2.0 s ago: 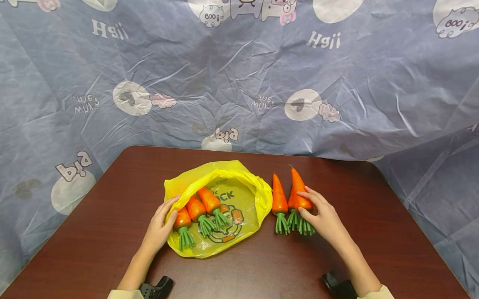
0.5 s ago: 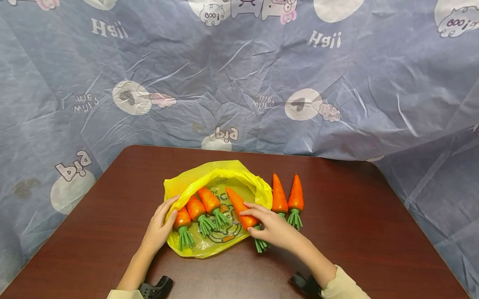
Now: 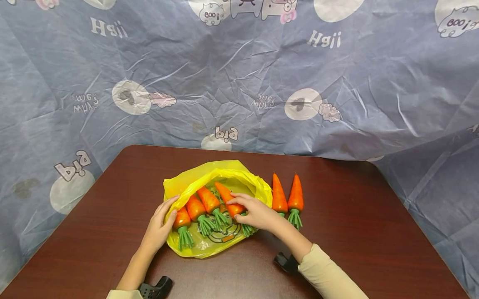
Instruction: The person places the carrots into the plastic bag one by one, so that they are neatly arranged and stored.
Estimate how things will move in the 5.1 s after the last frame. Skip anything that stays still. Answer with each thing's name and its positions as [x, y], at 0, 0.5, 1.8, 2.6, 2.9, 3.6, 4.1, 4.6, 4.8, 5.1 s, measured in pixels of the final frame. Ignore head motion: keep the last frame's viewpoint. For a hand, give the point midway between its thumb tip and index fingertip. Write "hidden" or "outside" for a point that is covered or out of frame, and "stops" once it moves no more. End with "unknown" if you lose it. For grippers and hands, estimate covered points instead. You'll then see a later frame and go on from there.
orange toy carrot: [233, 206] [224, 197] stops
right hand: [236, 210] [226, 199] [223, 195] [242, 189] [253, 188] [292, 192] [298, 200] [298, 201] [300, 200] [299, 197]

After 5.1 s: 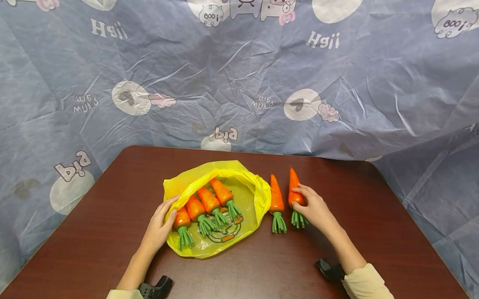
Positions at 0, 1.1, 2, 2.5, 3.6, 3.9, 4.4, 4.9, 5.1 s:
orange toy carrot: [296, 196] [262, 200] [235, 213] [234, 207] [236, 191] stops
right hand: [298, 197] [264, 207] [239, 218] [239, 212] [238, 192] [237, 193] [239, 193] [264, 191] [273, 193]

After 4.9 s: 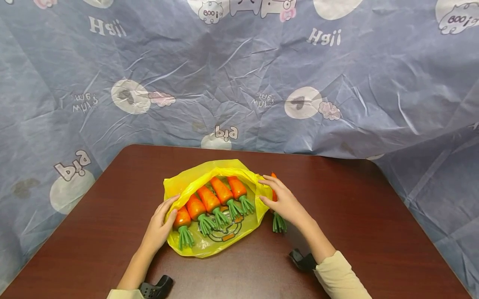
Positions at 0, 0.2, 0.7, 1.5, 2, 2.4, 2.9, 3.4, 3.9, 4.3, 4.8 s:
orange toy carrot: [275, 198] [275, 198] [277, 201] [281, 200] [281, 193] [261, 201] [245, 207] [241, 197] [238, 188] [236, 184] [243, 187]
right hand: [264, 190] [274, 193] [278, 202] [282, 201] [283, 196] [264, 207] [247, 211] [239, 196] [235, 187] stops

